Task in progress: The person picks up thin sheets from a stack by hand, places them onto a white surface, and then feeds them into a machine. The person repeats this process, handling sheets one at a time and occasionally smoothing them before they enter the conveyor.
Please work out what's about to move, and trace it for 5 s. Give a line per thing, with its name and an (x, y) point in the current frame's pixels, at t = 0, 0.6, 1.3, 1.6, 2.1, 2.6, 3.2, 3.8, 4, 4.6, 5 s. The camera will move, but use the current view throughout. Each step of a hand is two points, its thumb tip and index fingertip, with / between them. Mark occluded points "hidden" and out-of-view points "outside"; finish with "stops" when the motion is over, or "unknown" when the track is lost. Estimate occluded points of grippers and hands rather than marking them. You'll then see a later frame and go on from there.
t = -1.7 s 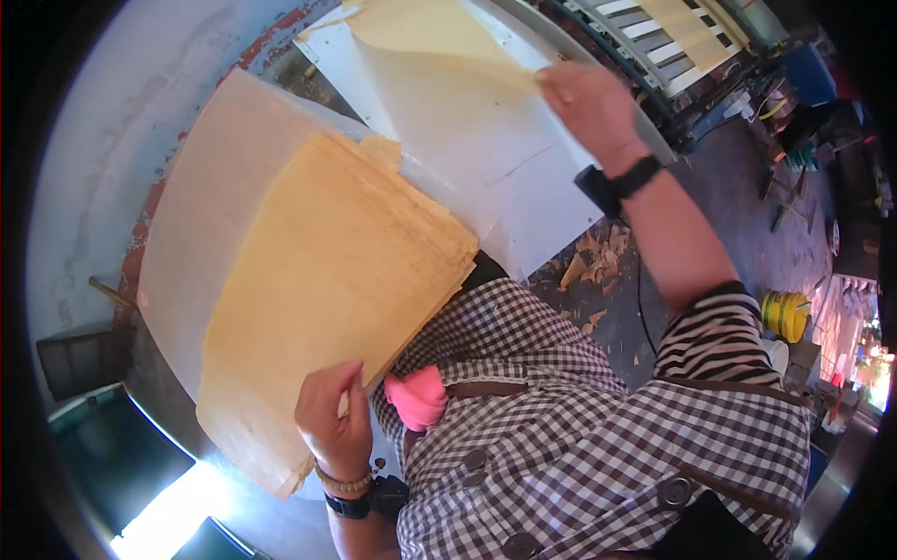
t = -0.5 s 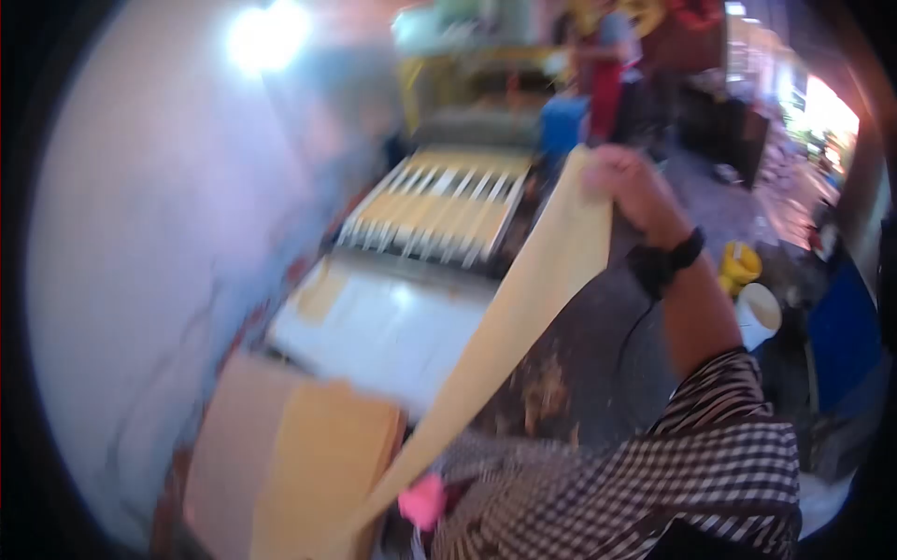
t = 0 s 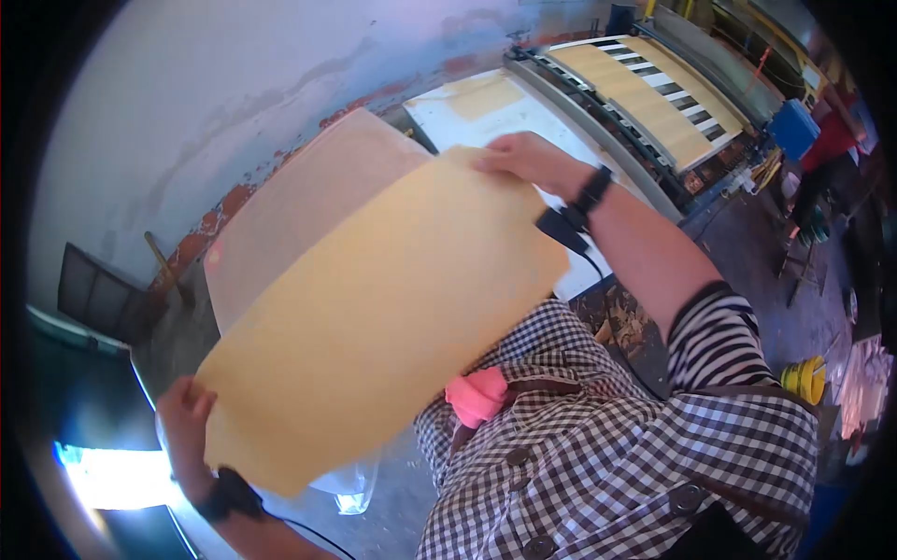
thin yellow sheet: (385, 322) (383, 294) (395, 277) (395, 277) (395, 277) (395, 277) (395, 277) hidden hidden hidden hidden
thin yellow sheet: (634, 98) (634, 98) (634, 98) (634, 98) (573, 118) (574, 66) (434, 169) (425, 225) (418, 218) stops
torn yellow sheet piece: (481, 95) (481, 95) (481, 95) (481, 95) (481, 95) (481, 95) (481, 95) (481, 95) (481, 95) (481, 95) (582, 110)
left hand: (211, 400)/(198, 384) (373, 353)/(342, 315) (347, 343)/(319, 309) (333, 365)/(307, 328) (299, 382)/(286, 342) (551, 200)/(553, 186) (215, 209)/(225, 210) (237, 296)/(237, 306) (168, 305)/(130, 311) (519, 73)/(512, 76) (546, 110)/(557, 112)
right hand: (477, 164)/(481, 166) (473, 185)/(479, 172) (590, 238)/(583, 242) (607, 224)/(596, 237) (577, 193)/(583, 210) (634, 227)/(598, 220) (608, 210)/(586, 209) (565, 192)/(568, 191) (615, 178)/(617, 176) (604, 186)/(622, 182) (601, 182)/(618, 175)

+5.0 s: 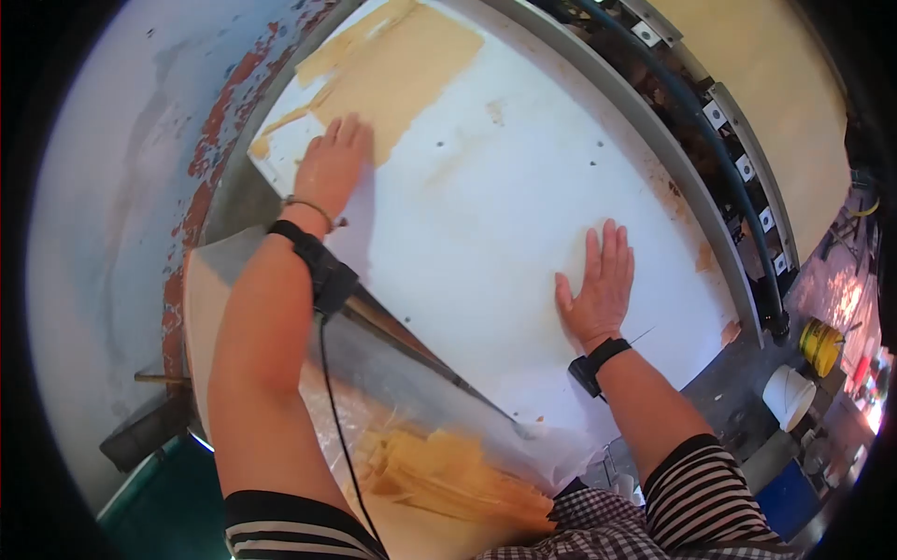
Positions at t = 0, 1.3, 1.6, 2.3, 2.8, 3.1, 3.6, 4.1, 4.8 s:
thin yellow sheet: (778, 112) (778, 112) (370, 451) outside (424, 523) (435, 481) (437, 483) (428, 483) (443, 478)
torn yellow sheet piece: (399, 77) (450, 542) (488, 487) outside hidden hidden hidden hidden hidden
left hand: (344, 152)/(362, 123) (437, 548)/(430, 546) (490, 486)/(482, 487) outside (448, 551)/(443, 544) (461, 517)/(464, 509) (462, 520)/(463, 514) (456, 519)/(461, 512) (484, 540)/(483, 536)
right hand: (565, 275)/(594, 229) (562, 427)/(571, 417) (465, 498)/(455, 480) outside/(471, 556) outside/(446, 558) (444, 526)/(443, 517) (463, 526)/(463, 520) (444, 529)/(426, 525) outside

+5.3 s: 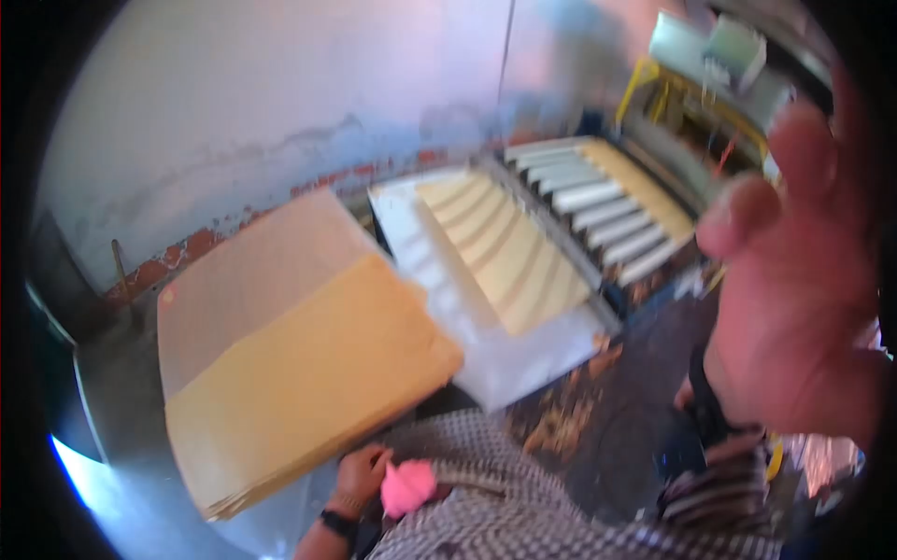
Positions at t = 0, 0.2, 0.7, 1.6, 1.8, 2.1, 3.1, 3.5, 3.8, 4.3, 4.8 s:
thin yellow sheet: (502, 252) (502, 252) (502, 252) (588, 137) (484, 170) (403, 232) (437, 223) stops
left hand: (390, 452)/(388, 452) (382, 447)/(382, 443) (358, 455)/(357, 450) (503, 156)/(498, 152) (278, 131)/(287, 135) (189, 296)/(200, 299) (356, 397)/(352, 391) (417, 373)/(408, 373) (423, 372)/(412, 369) (420, 360)/(418, 358) (404, 367)/(400, 363)
right hand: (828, 404)/(856, 275) (751, 215)/(717, 148) (527, 304)/(514, 323) (581, 344)/(569, 337) (582, 321)/(568, 314) (533, 247)/(525, 252) (515, 333)/(525, 323) (483, 368)/(508, 337) (488, 367)/(511, 338) (484, 359)/(502, 331) (550, 325)/(539, 326)

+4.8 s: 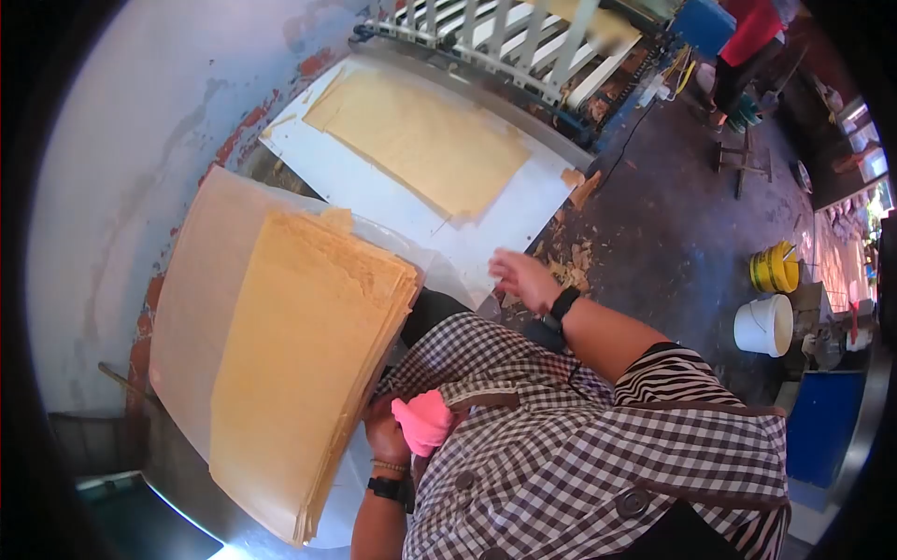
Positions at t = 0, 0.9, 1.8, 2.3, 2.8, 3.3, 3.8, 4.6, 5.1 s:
thin yellow sheet: (421, 140) (475, 233) (297, 391) (301, 398) (339, 377) stops
thin yellow sheet: hidden (536, 34) (536, 34) (536, 34) (536, 34) (536, 34) (536, 34) (426, 135) (466, 149)
torn yellow sheet piece: hidden (350, 104) (350, 104) (350, 104) (350, 104) (350, 104) (340, 98) (269, 404) (277, 391)
left hand: (413, 410)/(408, 406) (413, 417)/(395, 364) (244, 490)/(241, 475) (293, 521)/(301, 517) (154, 297)/(156, 296) (322, 134)/(303, 124) (328, 120)/(322, 122) (261, 473)/(258, 448) (436, 322)/(426, 267)
right hand: (503, 253)/(494, 253) (536, 308)/(527, 312) (451, 244)/(429, 229) (369, 282)/(364, 234) (454, 165)/(470, 143) (459, 191)/(471, 158) (448, 184)/(460, 153) (485, 210)/(479, 199) (511, 201)/(502, 205)

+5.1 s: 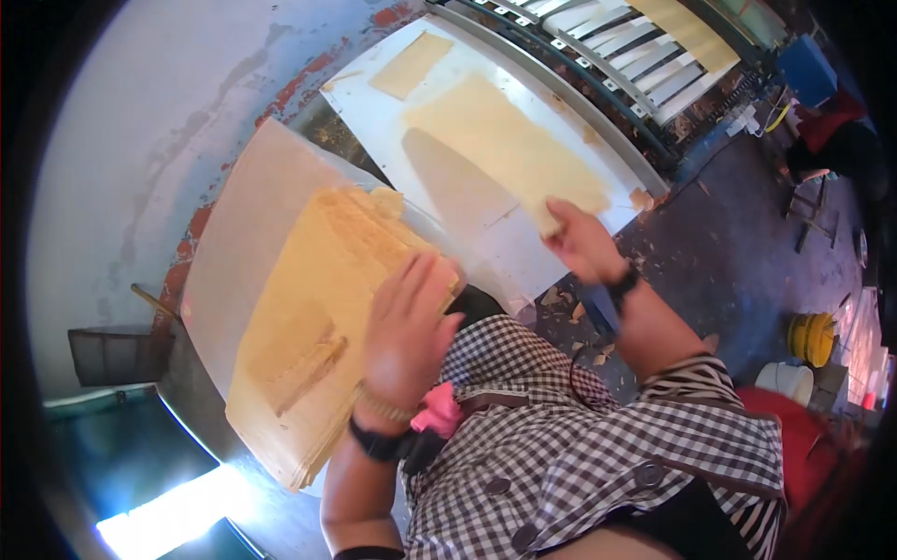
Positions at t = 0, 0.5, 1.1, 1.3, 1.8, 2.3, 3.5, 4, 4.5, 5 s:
thin yellow sheet: (512, 147) (428, 237) (349, 309) (347, 296) (360, 262) stops
thin yellow sheet: (687, 28) (687, 28) (687, 28) (687, 28) (687, 28) (687, 28) (687, 28) (687, 28) (687, 28) (479, 123)
torn yellow sheet piece: (411, 66) (411, 66) (411, 66) (411, 66) (411, 66) (428, 74) (315, 324) (308, 323) (313, 347) (313, 347)
left hand: (450, 316)/(447, 267) (360, 261)/(367, 247) (307, 385)/(313, 382) (309, 389)/(327, 396) (317, 163)/(313, 155) (408, 113)/(414, 102) (277, 330)/(260, 323) (330, 312)/(309, 298) (323, 349)/(300, 332) (331, 356)/(309, 339)
right hand: (553, 203)/(544, 204) (585, 269)/(590, 250) (398, 241)/(398, 206) (413, 237)/(418, 197) (546, 189)/(563, 165) (537, 221)/(555, 185) (562, 268)/(564, 257) (594, 216)/(577, 216) (552, 171)/(541, 187) (582, 148)/(569, 161)

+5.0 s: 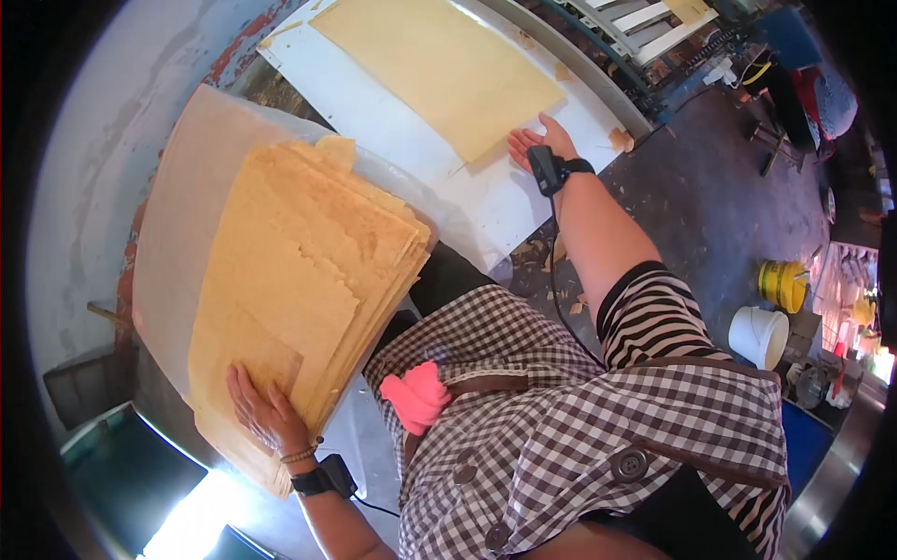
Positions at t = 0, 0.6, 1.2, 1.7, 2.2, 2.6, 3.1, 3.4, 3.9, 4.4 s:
thin yellow sheet: (437, 70) (397, 148) (454, 238) (574, 181) (248, 401) (291, 321) (296, 283) (272, 295) stops
thin yellow sheet: hidden (590, 13) (590, 13) (590, 13) (590, 13) (590, 13) (590, 13) (590, 13) (371, 54) (352, 76)
left hand: (269, 384)/(240, 366) (277, 366)/(237, 337) (473, 217)/(480, 203) (457, 236)/(453, 221) (253, 449)/(229, 434) (203, 407)/(193, 396) (282, 334)/(250, 310) (256, 363)/(227, 341) (253, 346)/(217, 307) (352, 94)/(361, 87)
right hand: (539, 116)/(523, 131) (503, 179)/(503, 194) (571, 264)/(588, 226) unknown

